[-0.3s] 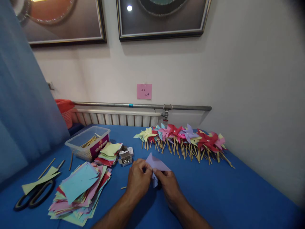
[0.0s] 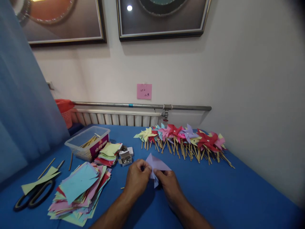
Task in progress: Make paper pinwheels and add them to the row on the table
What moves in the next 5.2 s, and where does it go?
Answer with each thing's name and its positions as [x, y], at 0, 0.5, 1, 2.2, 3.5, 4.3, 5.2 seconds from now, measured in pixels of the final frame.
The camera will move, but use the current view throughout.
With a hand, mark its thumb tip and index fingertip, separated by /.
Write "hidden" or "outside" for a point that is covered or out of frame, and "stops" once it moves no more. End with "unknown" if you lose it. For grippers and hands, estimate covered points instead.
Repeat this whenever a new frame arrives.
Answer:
purple paper pinwheel: [155, 167] [155, 170] [154, 176] [153, 174] [156, 172] stops
left hand: [149, 166]/[149, 171] [146, 162]/[145, 159] [149, 174]/[149, 174] [145, 175]/[148, 175] [150, 170]/[155, 172] [133, 163]/[134, 166] [134, 173]/[136, 175]

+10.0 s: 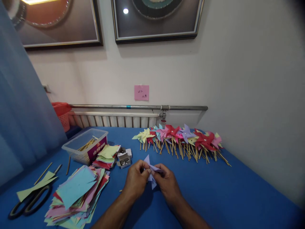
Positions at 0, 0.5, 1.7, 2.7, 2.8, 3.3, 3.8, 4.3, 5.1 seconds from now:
purple paper pinwheel: [151, 170] [152, 171] [154, 171] [154, 170] [156, 170] [159, 168] [157, 169] stops
wooden stick: [121, 191] [121, 191] [121, 191] [121, 191] [121, 191] [141, 184] [148, 171] hidden hidden
left hand: [150, 170]/[149, 172] [151, 170]/[149, 168] [148, 163]/[147, 165] [147, 166]/[146, 171] [142, 172]/[142, 176] [136, 185]/[137, 188] [145, 172]/[148, 175] [149, 172]/[149, 174] [151, 171]/[149, 174]
right hand: [151, 170]/[152, 173] [150, 169]/[153, 171] [154, 167]/[154, 165] [155, 165]/[155, 167] [156, 164]/[157, 167] [159, 163]/[162, 163] [157, 165]/[158, 165] stops

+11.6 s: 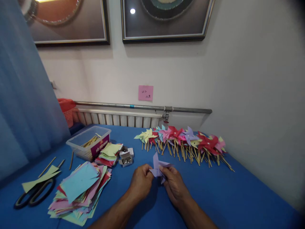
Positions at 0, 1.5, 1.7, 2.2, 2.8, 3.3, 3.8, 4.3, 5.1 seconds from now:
left hand: [151, 173]/[154, 176] [153, 174]/[156, 176] [155, 174]/[155, 176] [155, 173]/[155, 176] [155, 176]/[155, 178] [154, 178]/[155, 179] [154, 178]/[155, 180] [155, 178]/[155, 180] [152, 177]/[154, 177]

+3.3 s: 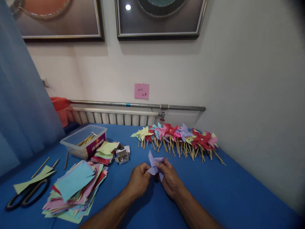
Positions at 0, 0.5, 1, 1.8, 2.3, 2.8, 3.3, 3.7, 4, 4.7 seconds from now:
purple paper pinwheel: [155, 165] [155, 166] [155, 166] [155, 164] [154, 165] [154, 165] [153, 162] [145, 153] [147, 154] [151, 150]
wooden stick: hidden hidden hidden hidden hidden hidden [146, 172] [142, 168] [144, 169] [149, 165]
metal thumbtack: hidden hidden hidden hidden hidden hidden [153, 161] [145, 152] [147, 152] [150, 150]
left hand: [150, 173]/[151, 174] [150, 174]/[151, 175] [151, 174]/[150, 175] [148, 173]/[149, 173] [150, 173]/[150, 174] [150, 174]/[149, 175] [151, 170]/[147, 172] [145, 163]/[144, 163] [148, 164]/[146, 163] [142, 155]/[142, 161]
right hand: [155, 162]/[157, 161] [155, 162]/[156, 160] [155, 163]/[157, 160] [154, 160]/[155, 160] [154, 160]/[155, 160] [153, 161]/[155, 160] [156, 158]/[155, 161] [150, 164]/[150, 165] [142, 171]/[143, 174] [148, 165]/[149, 171]

